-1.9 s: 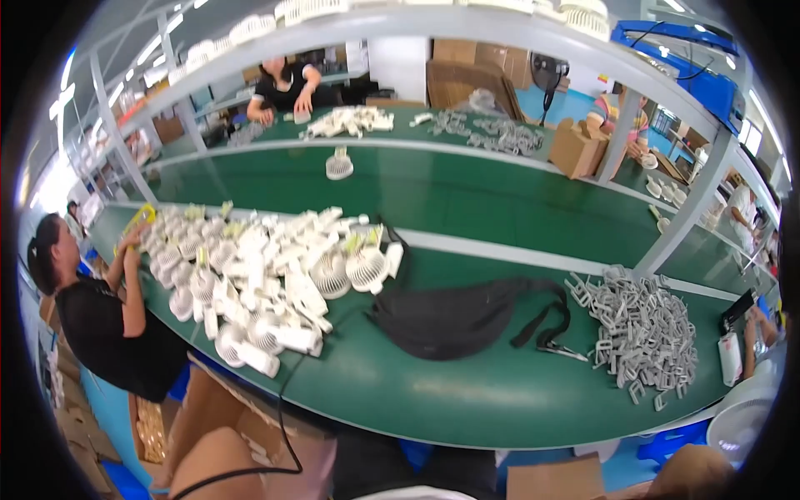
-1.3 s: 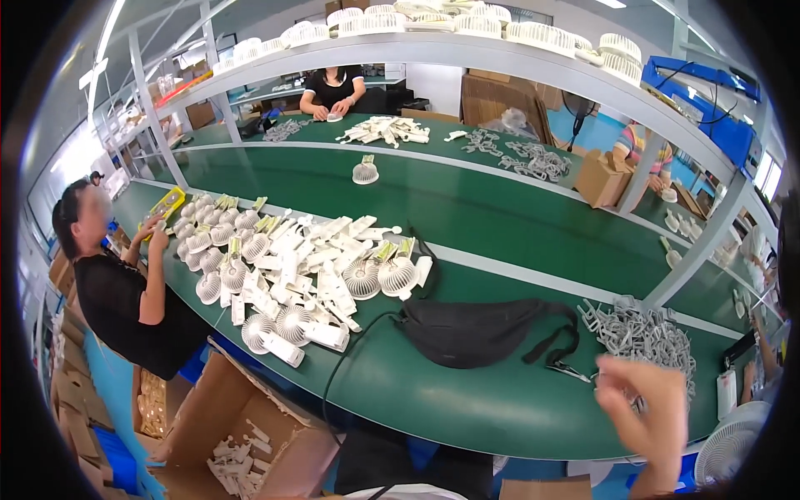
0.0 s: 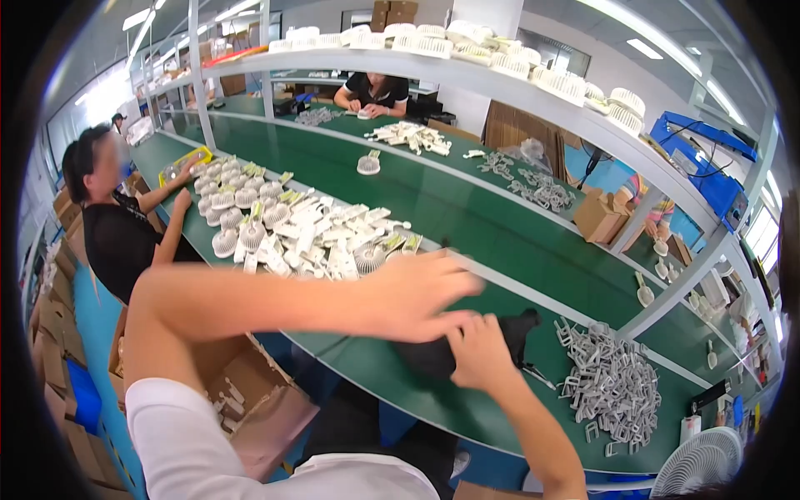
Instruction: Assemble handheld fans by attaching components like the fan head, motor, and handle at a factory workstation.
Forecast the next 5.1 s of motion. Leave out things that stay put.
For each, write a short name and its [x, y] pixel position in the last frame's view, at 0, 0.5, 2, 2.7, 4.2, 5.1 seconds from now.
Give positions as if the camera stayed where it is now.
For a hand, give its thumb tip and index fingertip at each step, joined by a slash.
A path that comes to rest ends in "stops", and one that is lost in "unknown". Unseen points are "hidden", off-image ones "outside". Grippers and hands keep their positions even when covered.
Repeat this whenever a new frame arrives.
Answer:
black waist bag: [456, 347] [351, 437] hidden [400, 498] [380, 494] outside
left hand: [467, 320]/[468, 291] [331, 395]/[335, 421] [247, 420]/[251, 428] [339, 479]/[330, 473] [364, 493]/[371, 488] outside/[359, 498]
right hand: [459, 367]/[446, 320] [363, 443]/[328, 422] outside outside/[398, 494] outside/[380, 482] outside/[379, 490]

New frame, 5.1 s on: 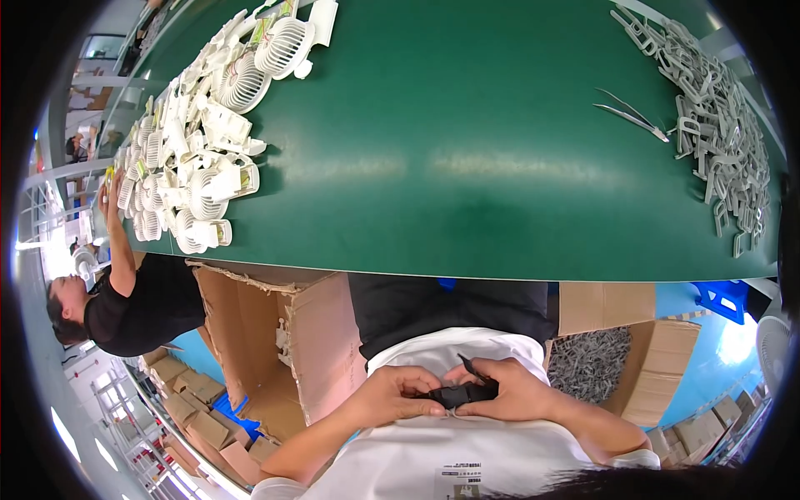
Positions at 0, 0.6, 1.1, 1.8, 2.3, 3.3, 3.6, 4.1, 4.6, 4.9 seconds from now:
black waist bag: [458, 395] [466, 389] [526, 398] [531, 402] [523, 399] [510, 395] stops
left hand: [437, 408]/[439, 392] [412, 365]/[411, 353] [509, 406]/[503, 383] [529, 423]/[520, 399] [516, 411]/[506, 397] [516, 415]/[511, 394] [511, 415]/[520, 396] [512, 423]/[523, 399] [512, 414]/[515, 397] [547, 344]/[550, 346]
right hand: [460, 414]/[456, 377] [529, 362]/[536, 344] [552, 370]/[588, 319] [610, 379]/[583, 391] [581, 392]/[567, 386] [522, 404]/[531, 393] [521, 418]/[521, 407] [518, 413]/[508, 406] stops

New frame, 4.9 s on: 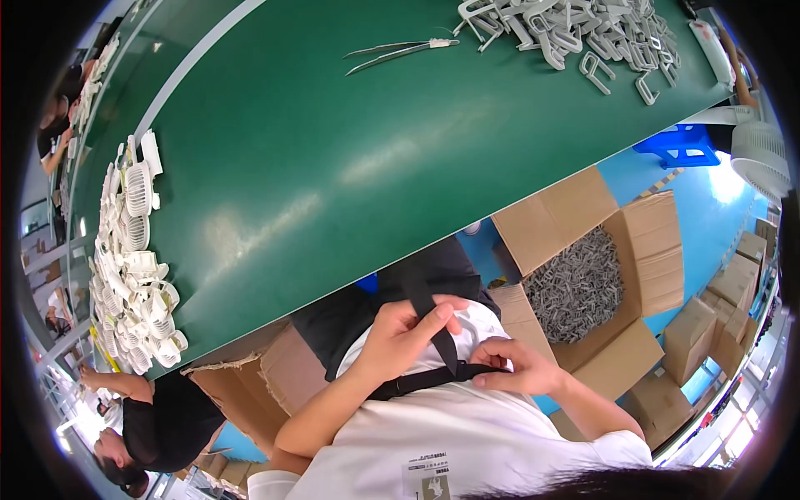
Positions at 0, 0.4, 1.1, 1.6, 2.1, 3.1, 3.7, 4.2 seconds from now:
black waist bag: [448, 374] [441, 381] [429, 374] [414, 373] [418, 357] [444, 352] [446, 353] [439, 355]
left hand: [450, 312]/[464, 310] [510, 338]/[514, 312] [404, 297]/[432, 306] [399, 399]/[363, 366] [402, 384]/[395, 361] [441, 368]/[434, 367] [436, 369]/[444, 357] [432, 361]/[433, 353]
right hand: [475, 384]/[472, 373] [463, 376]/[465, 350] [470, 383]/[461, 361] [470, 367]/[467, 349] [465, 345]/[464, 336] [456, 362]/[457, 344] [447, 379]/[452, 354] [450, 372]/[447, 347]

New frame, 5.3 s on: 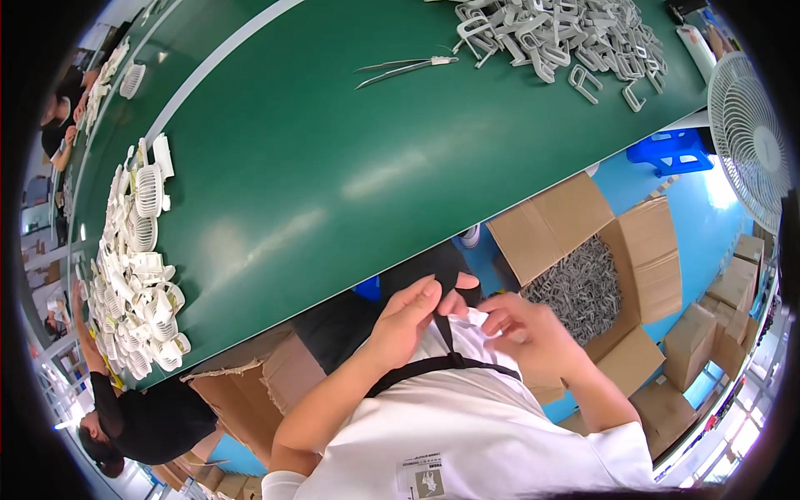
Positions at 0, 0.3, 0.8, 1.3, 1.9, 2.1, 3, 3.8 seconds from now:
left hand: [432, 279]/[468, 280] [437, 305]/[449, 321] [442, 367]/[439, 361] [445, 368]/[444, 363] [450, 365]/[441, 361] [447, 367]/[444, 362] [457, 370]/[452, 365] [455, 381]/[450, 359]
right hand: [488, 343]/[481, 319] [477, 354]/[483, 363] [461, 362]/[468, 369] [467, 377]/[471, 377] [467, 379]/[469, 372] stops

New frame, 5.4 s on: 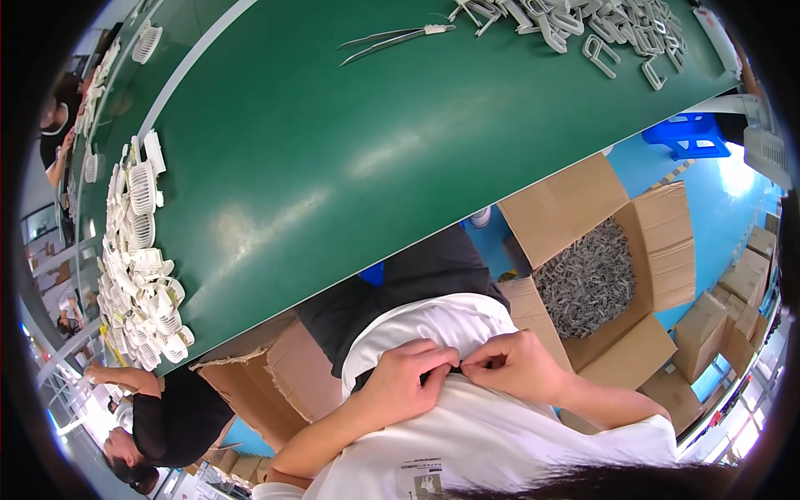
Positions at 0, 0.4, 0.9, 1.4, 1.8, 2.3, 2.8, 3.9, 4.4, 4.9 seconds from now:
black waist bag: [452, 369] [446, 364] [445, 367] [445, 370] [444, 370] [460, 360] stops
left hand: [444, 367]/[455, 362] [440, 360]/[450, 356] [446, 365]/[453, 358] [445, 366]/[453, 358] [442, 368]/[454, 363] [461, 375]/[463, 349] [482, 369]/[477, 343] [459, 382]/[448, 358] [451, 379]/[437, 369] [445, 361]/[443, 355]
right hand: [469, 371]/[464, 366] [459, 365]/[456, 356] [466, 367]/[465, 359] [467, 371]/[466, 366] [460, 372]/[463, 368] [478, 350]/[478, 356] [486, 353]/[483, 354] [499, 344]/[507, 325] [459, 388]/[453, 363] [467, 371]/[462, 346]

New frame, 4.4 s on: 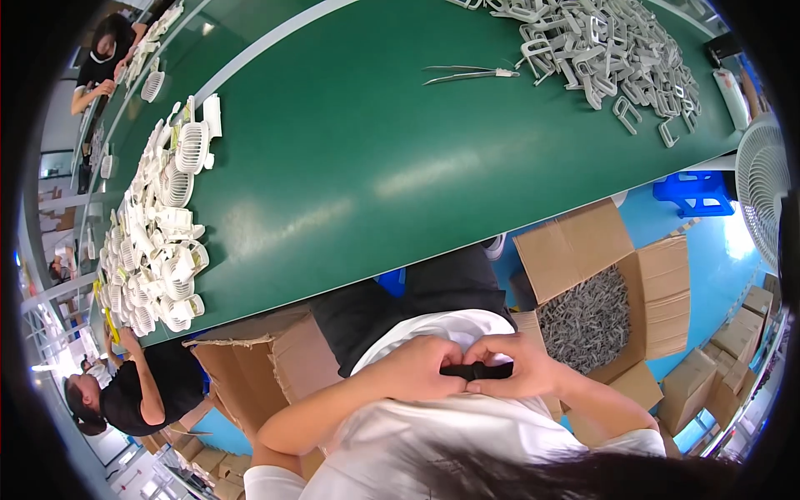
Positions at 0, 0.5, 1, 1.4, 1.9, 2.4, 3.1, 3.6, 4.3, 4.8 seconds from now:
black waist bag: [475, 371] [477, 367] [482, 369] [467, 370] [437, 366] [420, 358] [463, 346] [500, 335] [481, 347] [443, 328]
left hand: [463, 386]/[449, 376] [461, 366]/[458, 362] [474, 371]/[458, 385] [433, 387]/[422, 364] [396, 394]/[401, 373] [375, 390]/[365, 385] [432, 253]/[428, 257] [413, 305]/[411, 307] [461, 352]/[469, 337] [393, 328]/[409, 305]
right hand: [471, 393]/[467, 369] [479, 379]/[477, 355] [482, 385]/[479, 364] [501, 376]/[496, 356] [489, 360]/[492, 348] [502, 347]/[488, 341] [464, 309]/[460, 294] [513, 351]/[514, 340] [491, 363]/[489, 350] [475, 341]/[487, 334]

